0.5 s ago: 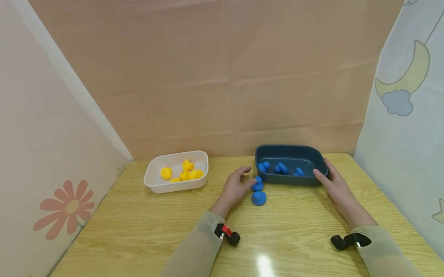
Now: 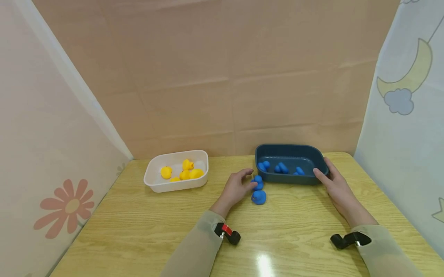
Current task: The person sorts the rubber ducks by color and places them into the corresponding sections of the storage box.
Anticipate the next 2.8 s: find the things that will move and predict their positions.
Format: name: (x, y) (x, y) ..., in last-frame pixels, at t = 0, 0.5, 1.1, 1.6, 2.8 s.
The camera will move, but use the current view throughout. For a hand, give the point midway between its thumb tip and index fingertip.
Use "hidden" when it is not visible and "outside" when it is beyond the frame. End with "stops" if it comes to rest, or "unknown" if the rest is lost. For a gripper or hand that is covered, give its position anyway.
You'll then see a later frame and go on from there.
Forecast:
blue rubber duck: (257, 183) (257, 183) (257, 183) (257, 183) (257, 166)
left hand: (259, 177) (261, 180) (262, 182) (262, 182) (262, 166)

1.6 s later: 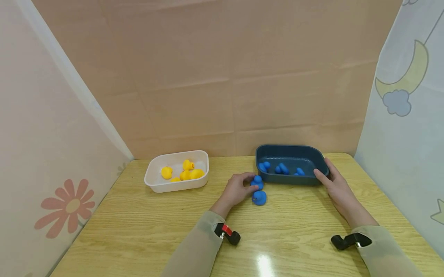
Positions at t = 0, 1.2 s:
blue rubber duck: (257, 183) (258, 167)
left hand: (262, 183) (262, 167)

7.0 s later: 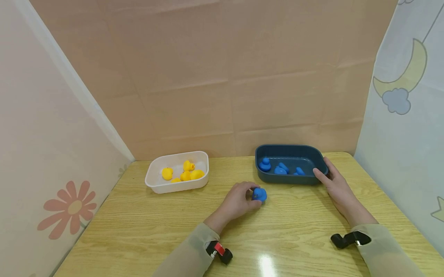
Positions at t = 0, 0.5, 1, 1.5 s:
blue rubber duck: (259, 195) (260, 185) (264, 172) (265, 165)
left hand: (265, 198) (266, 188) (270, 173) (271, 165)

